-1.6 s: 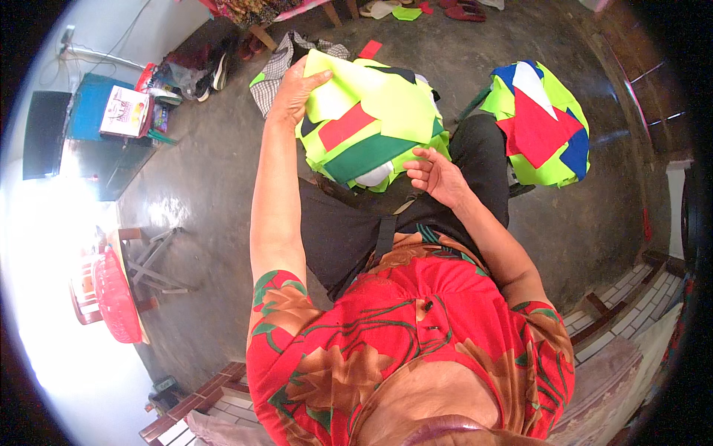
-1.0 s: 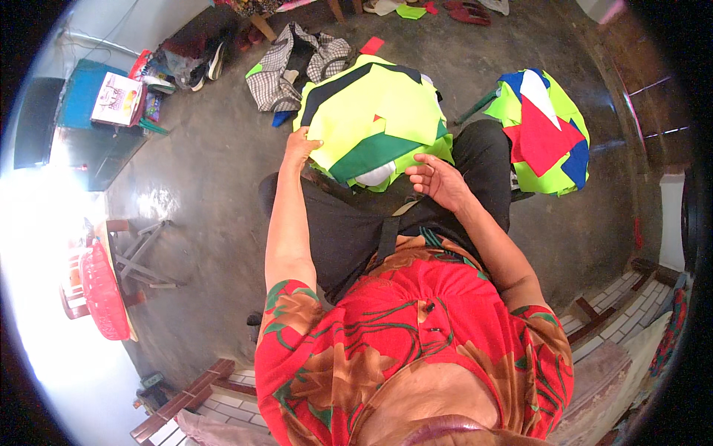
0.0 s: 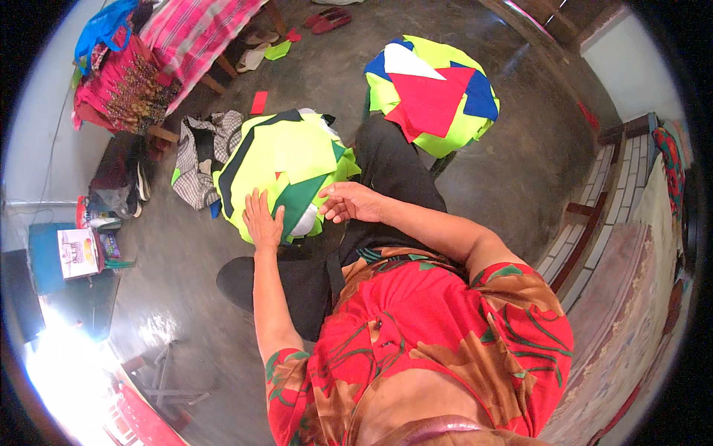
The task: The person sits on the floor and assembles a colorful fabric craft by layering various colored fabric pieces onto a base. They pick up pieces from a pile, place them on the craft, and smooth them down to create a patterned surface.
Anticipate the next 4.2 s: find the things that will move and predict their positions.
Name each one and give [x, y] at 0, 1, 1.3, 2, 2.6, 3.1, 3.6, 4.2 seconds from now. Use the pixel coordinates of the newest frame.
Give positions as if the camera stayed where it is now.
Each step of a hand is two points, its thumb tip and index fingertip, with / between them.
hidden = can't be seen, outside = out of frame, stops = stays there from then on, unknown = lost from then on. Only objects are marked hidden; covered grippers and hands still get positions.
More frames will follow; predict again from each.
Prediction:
white fabric piece: [405, 62] [398, 60] [400, 58] [293, 96] [283, 120] stops
left hand: [281, 209]/[264, 191] [282, 211]/[265, 192] [293, 211]/[266, 191] [304, 219]/[272, 188] [308, 217]/[277, 187] [306, 216]/[275, 187] [301, 218]/[270, 188] unknown
right hand: [329, 191]/[322, 196] [416, 80]/[418, 69] [419, 72]/[423, 70] [301, 73]/[299, 80] [301, 110]/[304, 106] [294, 148]/[293, 124] [328, 151]/[318, 131] [419, 135]/[426, 105]

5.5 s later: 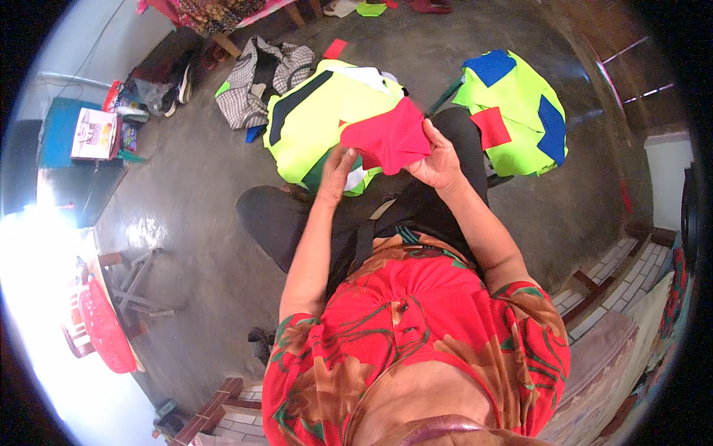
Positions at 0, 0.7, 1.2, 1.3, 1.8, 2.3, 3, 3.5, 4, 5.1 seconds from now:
large red fabric piece: [390, 136] [351, 158] [288, 117] [290, 108] [291, 51] [302, 105] stops
left hand: [354, 152]/[349, 137] [329, 156]/[323, 139] [295, 115]/[285, 101] [293, 100]/[285, 88] [281, 58]/[276, 47] [280, 118]/[269, 107] [309, 142]/[296, 123] [327, 152]/[312, 129] [327, 152]/[313, 129] [335, 150]/[318, 127]
right hand: [429, 119]/[400, 114] [397, 144]/[396, 137] [398, 144]/[396, 138] [398, 144]/[396, 139] [396, 145]/[392, 142] [393, 149]/[389, 148] [386, 148]/[381, 149] [388, 145]/[383, 146] [501, 126]/[508, 125] [508, 112]/[514, 115]

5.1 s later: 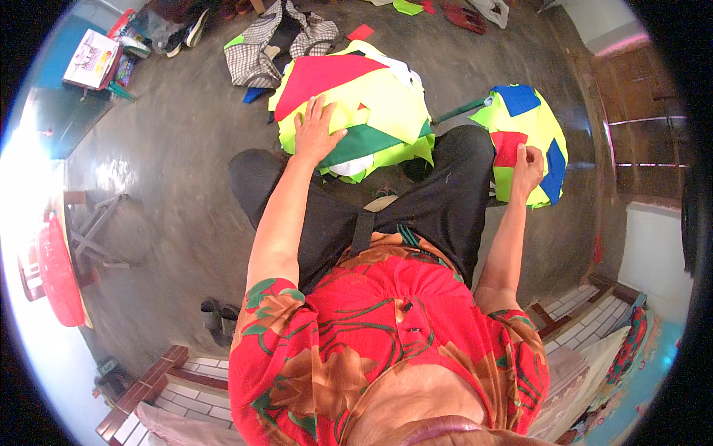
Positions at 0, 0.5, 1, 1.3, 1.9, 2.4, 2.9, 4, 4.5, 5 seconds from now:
small red fabric square: [507, 148] [406, 108] [363, 112] stops
blue fabric rectangle: [554, 173] [554, 173] [554, 173] [554, 173] [554, 173] [557, 169] [450, 146] [336, 145] [344, 144] [333, 142]
right hand: [521, 144]/[525, 149] [424, 97]/[430, 92] [394, 127]/[394, 119] [433, 130]/[435, 121] [534, 185]/[547, 182] [560, 188]/[563, 188] [495, 139]/[478, 128] [417, 140]/[402, 143] stops

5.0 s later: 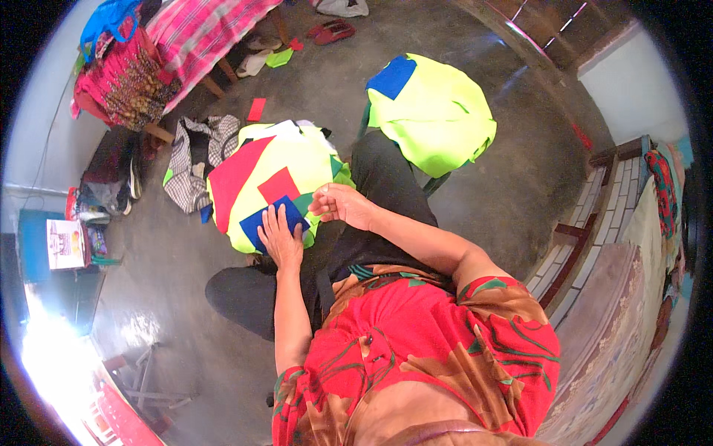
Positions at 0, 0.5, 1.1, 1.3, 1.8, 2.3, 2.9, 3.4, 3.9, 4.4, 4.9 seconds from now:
neon yellow fabric piece: [451, 106] [451, 106] [454, 103] [453, 96] [417, 92] [284, 166] [302, 169] [300, 171] [301, 172] [306, 177] [306, 177]
right hand: [324, 188]/[317, 196] [454, 107]/[462, 92] [468, 92]/[470, 92] [474, 75]/[475, 76] [440, 54]/[441, 54] [314, 138]/[313, 142] [340, 166]/[330, 146] [338, 164]/[328, 148] [335, 159]/[326, 145] [325, 163]/[321, 154] [375, 132]/[374, 113]

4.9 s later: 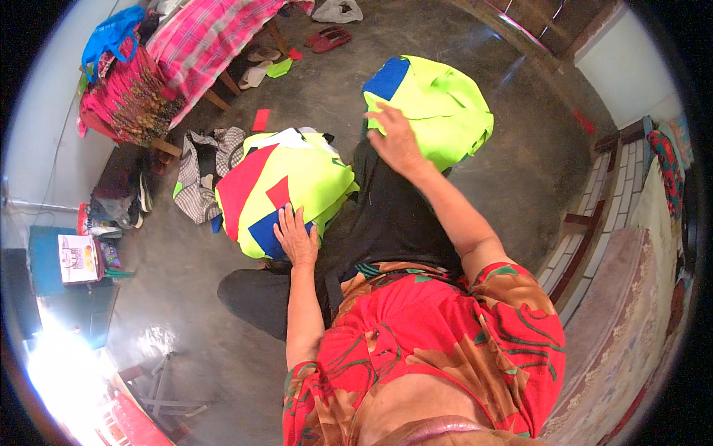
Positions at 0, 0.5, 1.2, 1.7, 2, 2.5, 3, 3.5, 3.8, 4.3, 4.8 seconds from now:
notched blue fabric piece: [387, 78] [387, 78] [385, 76] [360, 71] [319, 153] [305, 212] [252, 204] [248, 215] [212, 196] [242, 216] [246, 214]
right hand: [374, 133]/[371, 114] [404, 102]/[398, 82] [393, 94]/[391, 90] [375, 68]/[374, 69] [333, 139]/[330, 141] [318, 210]/[312, 204] [315, 195]/[316, 190] [317, 196]/[321, 192] stops

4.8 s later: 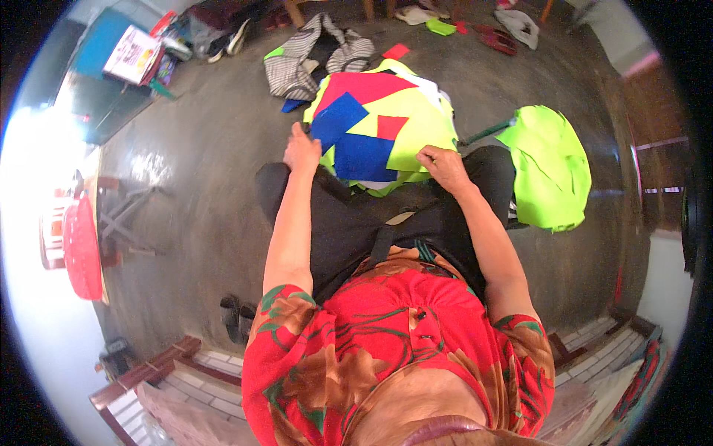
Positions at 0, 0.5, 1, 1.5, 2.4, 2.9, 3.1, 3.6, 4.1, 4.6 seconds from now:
small neon yellow fabric piece: hidden hidden [554, 154] [554, 154] [541, 116] [467, 76] [398, 97] [392, 104] stops
left hand: [315, 142]/[298, 127] [341, 148]/[337, 123] [340, 148]/[336, 122] unknown
right hand: [419, 157]/[423, 157] [411, 156]/[415, 156] [441, 146]/[443, 144] [557, 161]/[560, 148] [566, 104]/[560, 102] [464, 67]/[465, 65] [399, 111]/[403, 103] [398, 154]/[397, 144] [506, 150]/[513, 140] [555, 174]/[565, 173]

